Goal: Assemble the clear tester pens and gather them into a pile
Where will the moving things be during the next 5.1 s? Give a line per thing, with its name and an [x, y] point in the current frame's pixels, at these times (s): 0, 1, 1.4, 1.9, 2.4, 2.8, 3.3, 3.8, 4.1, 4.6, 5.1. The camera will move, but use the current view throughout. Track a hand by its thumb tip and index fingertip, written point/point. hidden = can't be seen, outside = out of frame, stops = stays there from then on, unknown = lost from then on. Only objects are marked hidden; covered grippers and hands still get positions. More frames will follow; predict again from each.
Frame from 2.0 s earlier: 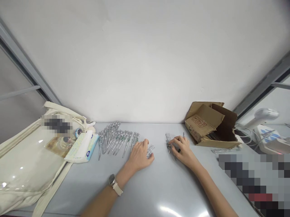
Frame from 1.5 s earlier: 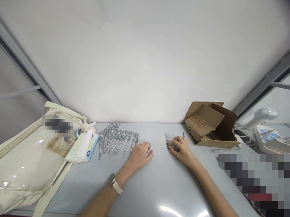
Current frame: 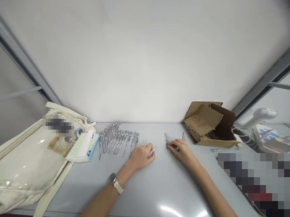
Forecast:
clear tester pen body: [150, 154] [142, 147] [139, 145] [139, 145] [139, 144] [140, 143] [141, 144] [140, 144] [140, 145] [140, 143] [142, 147]
small green circuit board: [168, 145] [158, 138] [147, 140] [150, 140] [151, 139] [150, 141] [151, 142] [150, 142] [150, 143] [154, 140] [152, 140]
left hand: [153, 153]/[152, 152] [152, 141]/[151, 141] [149, 137]/[148, 140] [151, 139]/[146, 141] [149, 138]/[148, 139] [150, 139]/[149, 141] [151, 140]/[150, 142] [150, 140]/[149, 143] [150, 140]/[148, 143] [145, 140]/[143, 143] [146, 144]/[144, 146]
right hand: [169, 145]/[169, 147] [160, 140]/[160, 142] [149, 141]/[147, 142] [156, 138]/[153, 137] [155, 139]/[153, 137] [155, 141]/[153, 138] [153, 142]/[151, 142] [153, 142]/[152, 142] [153, 142]/[152, 141] [157, 138]/[157, 136] [157, 139]/[156, 136]

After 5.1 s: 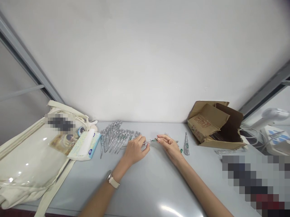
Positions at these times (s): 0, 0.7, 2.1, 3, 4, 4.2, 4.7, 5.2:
small green circuit board: [154, 140] [151, 143] [147, 139] [148, 140] [149, 143] [149, 144] stops
right hand: [158, 139]/[157, 136] [155, 142]/[155, 140] [151, 155]/[154, 152] [154, 148]/[153, 147] [157, 141]/[156, 141] [157, 141]/[155, 140] [154, 143]/[154, 143] [155, 142]/[155, 143]

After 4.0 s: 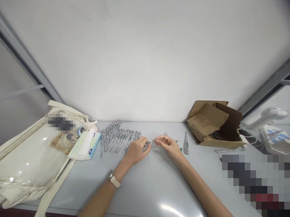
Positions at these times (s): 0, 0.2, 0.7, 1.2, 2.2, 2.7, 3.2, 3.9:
clear tester pen body: [145, 146] [145, 146] [146, 147] [146, 148] [141, 141] [142, 141] [143, 143] [143, 143]
left hand: [149, 145]/[147, 146] [149, 145]/[148, 147] [149, 145]/[147, 147] [149, 146]/[147, 147] [143, 141]/[146, 141] [143, 142]/[147, 142] [145, 144]/[148, 143] [145, 144]/[148, 144]

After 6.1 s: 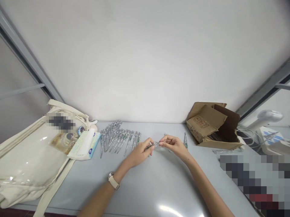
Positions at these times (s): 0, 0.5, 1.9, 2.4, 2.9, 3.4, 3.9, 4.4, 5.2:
clear tester pen body: [149, 146] [149, 147] [150, 147] [150, 147] [150, 148] [150, 147] [149, 152] [153, 156] [154, 153]
left hand: [155, 147]/[155, 148] [155, 148]/[156, 149] [155, 148]/[155, 148] [155, 148]/[155, 148] [155, 148]/[155, 148] [156, 149]/[156, 149] [156, 154]/[156, 156] [158, 159]/[156, 155] [155, 154]/[153, 158]
right hand: [160, 143]/[161, 144] [158, 144]/[159, 145] [163, 144]/[163, 145] [161, 145]/[160, 144] [159, 144]/[160, 144] [160, 145]/[162, 147] [161, 154]/[160, 152] [163, 157]/[158, 157] [165, 152]/[165, 154]

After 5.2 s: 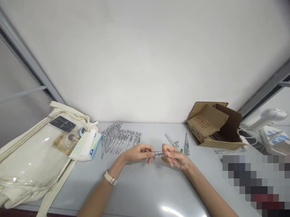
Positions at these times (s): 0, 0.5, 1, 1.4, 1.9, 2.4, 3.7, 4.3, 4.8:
clear tester pen body: [155, 154] [154, 151] [155, 151] [155, 150] [154, 149] [154, 149] [155, 149] [158, 148] [146, 139]
left hand: [155, 154]/[153, 159] [155, 156]/[150, 152] [155, 148]/[153, 150] [159, 152]/[158, 155] [158, 151]/[154, 149] [158, 149]/[159, 152] [160, 152]/[154, 152] [159, 152]/[161, 148] [148, 141]/[152, 138]
right hand: [166, 153]/[166, 154] [164, 151]/[156, 151] [166, 150]/[164, 153] [166, 148]/[160, 148] [165, 146]/[163, 148] [165, 147]/[163, 150] [164, 144]/[158, 144] [191, 132]/[191, 135] [185, 136]/[187, 140]

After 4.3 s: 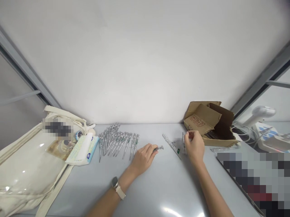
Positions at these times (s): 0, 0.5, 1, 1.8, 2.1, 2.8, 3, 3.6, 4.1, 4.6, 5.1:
clear tester pen body: [155, 149] [143, 140] [138, 138] [139, 139] stops
assembled clear tester pen: [184, 144] [184, 140] [164, 136] [164, 137] [164, 138] [162, 139] stops
left hand: [155, 153]/[158, 149] [145, 143]/[148, 139] [140, 140]/[143, 136] [141, 141]/[145, 139] stops
right hand: [186, 132]/[186, 134] [181, 136]/[183, 139] [165, 139]/[163, 137] [167, 141]/[163, 139] [167, 141]/[162, 139] [166, 140]/[160, 138] [164, 140]/[160, 139] [163, 141]/[159, 139] [165, 141]/[159, 139] [163, 142]/[158, 139] [162, 141]/[158, 140]

